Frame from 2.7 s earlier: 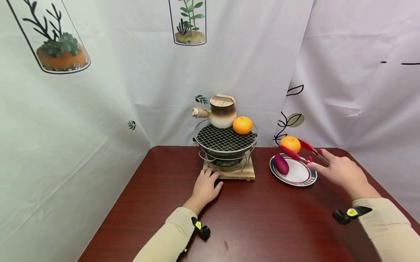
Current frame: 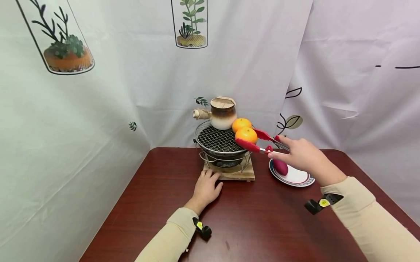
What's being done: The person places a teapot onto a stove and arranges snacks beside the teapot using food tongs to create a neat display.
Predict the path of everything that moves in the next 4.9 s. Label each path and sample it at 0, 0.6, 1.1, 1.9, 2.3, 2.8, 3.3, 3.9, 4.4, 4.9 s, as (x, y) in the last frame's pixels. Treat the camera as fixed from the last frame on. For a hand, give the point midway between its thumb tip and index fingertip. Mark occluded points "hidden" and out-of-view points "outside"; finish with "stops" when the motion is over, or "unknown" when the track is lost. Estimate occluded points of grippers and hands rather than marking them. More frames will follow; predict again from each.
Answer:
red-tipped food tongs: (267, 144) (263, 144) (259, 143) (261, 136) (276, 132) (298, 146) (298, 164) (299, 171) (301, 169) (301, 160)
orange mandarin: (246, 137) (242, 138) (237, 137) stops
purple sweet potato: (280, 167) (280, 167) (280, 167) (280, 167) (280, 167) (280, 167) (280, 167) (280, 167) (281, 161) (283, 151)
right hand: (272, 146) (267, 146) (263, 145) (265, 138) (282, 135) (302, 149) (305, 166) (304, 173) (306, 173) (308, 164)

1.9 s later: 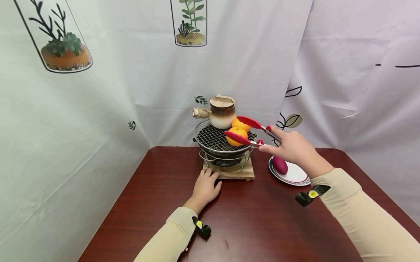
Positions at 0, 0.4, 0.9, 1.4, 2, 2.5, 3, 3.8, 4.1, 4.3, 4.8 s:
red-tipped food tongs: (261, 135) (275, 131) (298, 146) (298, 163) (299, 170) (301, 169) (301, 160) (303, 140) (299, 134) (293, 129) (276, 121)
purple sweet potato: (280, 165) (280, 165) (280, 165) (280, 165) (280, 165) (281, 160) (283, 151) (281, 131) (275, 124) (270, 120) (254, 113)
right hand: (264, 138) (282, 134) (302, 148) (305, 165) (303, 173) (305, 172) (308, 163) (309, 144) (304, 136) (299, 130) (282, 122)

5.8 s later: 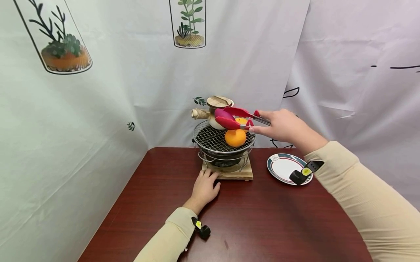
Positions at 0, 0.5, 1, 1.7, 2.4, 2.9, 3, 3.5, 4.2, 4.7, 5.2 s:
red-tipped food tongs: (247, 121) (236, 123) (233, 125) (232, 128) (234, 125) (271, 117) (280, 117) (317, 132) (336, 157) (335, 164) (333, 166)
purple sweet potato: (224, 116) (215, 119) (213, 122) (215, 127) (218, 136) stops
right hand: (252, 120) (240, 122) (237, 125) (237, 127) (239, 125) (278, 117) (288, 117) (326, 133) (346, 164) (347, 170) (346, 177)

